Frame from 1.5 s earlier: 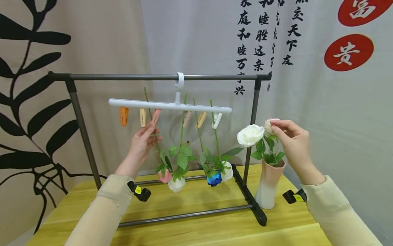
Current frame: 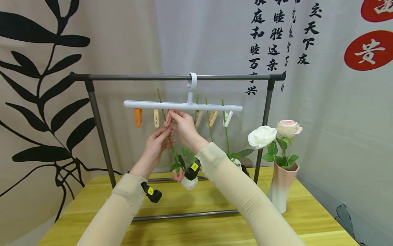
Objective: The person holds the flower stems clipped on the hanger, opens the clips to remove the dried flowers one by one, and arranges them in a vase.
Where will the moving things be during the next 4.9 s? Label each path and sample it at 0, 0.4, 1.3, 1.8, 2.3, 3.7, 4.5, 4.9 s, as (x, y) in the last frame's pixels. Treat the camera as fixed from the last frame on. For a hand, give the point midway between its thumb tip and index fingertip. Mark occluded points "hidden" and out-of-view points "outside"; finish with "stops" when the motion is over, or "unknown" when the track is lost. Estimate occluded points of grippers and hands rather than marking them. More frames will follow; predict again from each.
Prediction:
pink rose: (176, 163) (179, 163) (175, 187) (173, 188) (169, 187) (169, 197) (174, 202) (176, 205)
left hand: (168, 129) (170, 130) (170, 154) (168, 156) (166, 154) (174, 162) (178, 166) (183, 165)
right hand: (166, 111) (168, 111) (167, 112) (168, 110) (169, 120) (173, 153) (173, 157) (182, 155)

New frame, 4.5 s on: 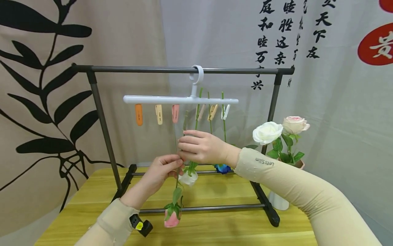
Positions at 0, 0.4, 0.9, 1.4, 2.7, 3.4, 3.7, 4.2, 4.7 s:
pink rose: (176, 197) (178, 200) (182, 172) (200, 109) (324, 74) (324, 100) (320, 112) (313, 126) (305, 143)
large white rose: (191, 167) (191, 167) (191, 167) (191, 167) (191, 157) (198, 156) (201, 155) stops
left hand: (180, 161) (185, 160) (185, 138) (187, 127) (193, 118) (193, 120) stops
right hand: (176, 152) (185, 150) (211, 123) (246, 97) (304, 119) (301, 140) (299, 148) (297, 157) (297, 158)

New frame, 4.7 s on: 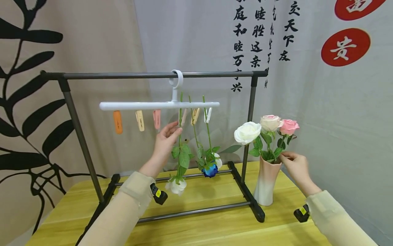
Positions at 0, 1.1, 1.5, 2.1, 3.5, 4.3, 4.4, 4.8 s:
pink rose: (282, 140) (287, 146) stops
large white rose: (180, 158) (181, 158) (180, 158) (178, 159) (178, 163) (174, 180) (174, 182) (171, 185)
left hand: (176, 125) (176, 125) (175, 125) (175, 127) (175, 128) (173, 146) (172, 148) (169, 151)
right hand: (276, 154) (288, 153) (303, 132) (197, 122) (178, 113) (179, 114) (179, 114) (175, 122)

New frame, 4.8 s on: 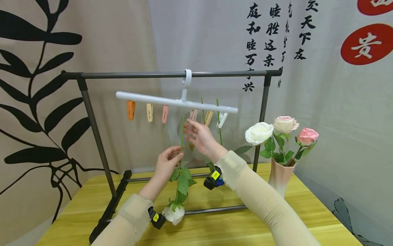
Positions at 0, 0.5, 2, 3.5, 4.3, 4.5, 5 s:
large white rose: (181, 182) (179, 185) (176, 203) (231, 115) (305, 86) (319, 91) (326, 104)
blue rose: (214, 162) (214, 162) (214, 162) (214, 162) (207, 171) (206, 172) (210, 174)
left hand: (179, 150) (176, 151) (181, 162) (207, 132) (202, 127) (203, 128) (205, 129)
right hand: (185, 120) (189, 143) (183, 160) (257, 113) (288, 125) (294, 131) (298, 141)

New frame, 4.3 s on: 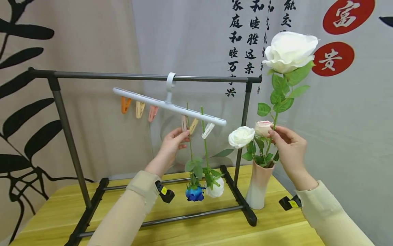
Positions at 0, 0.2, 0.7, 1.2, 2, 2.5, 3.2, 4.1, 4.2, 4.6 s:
large white rose: (281, 92) (293, 97) (300, 109) (299, 111) (278, 136) (280, 139) (283, 146) (271, 145) stops
right hand: (267, 129) (273, 134) (276, 144) (276, 144) (268, 163) (269, 163) (269, 162) (267, 157) (266, 156) (267, 159)

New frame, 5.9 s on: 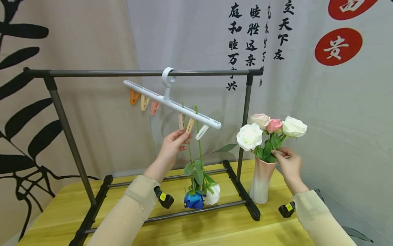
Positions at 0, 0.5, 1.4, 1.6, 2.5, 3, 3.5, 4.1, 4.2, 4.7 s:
blue rose: (193, 176) (194, 177) (193, 177) (195, 176) (193, 176) (197, 177) (199, 175) (202, 182) (201, 186) (196, 193)
left hand: (186, 132) (185, 133) (187, 139) (189, 140) (189, 143) (189, 143) (190, 142) (191, 151) (191, 154) (188, 161)
right hand: (271, 150) (275, 153) (214, 141) (203, 129) (189, 135) (190, 120) (189, 117) (188, 117) (189, 116) (194, 114)

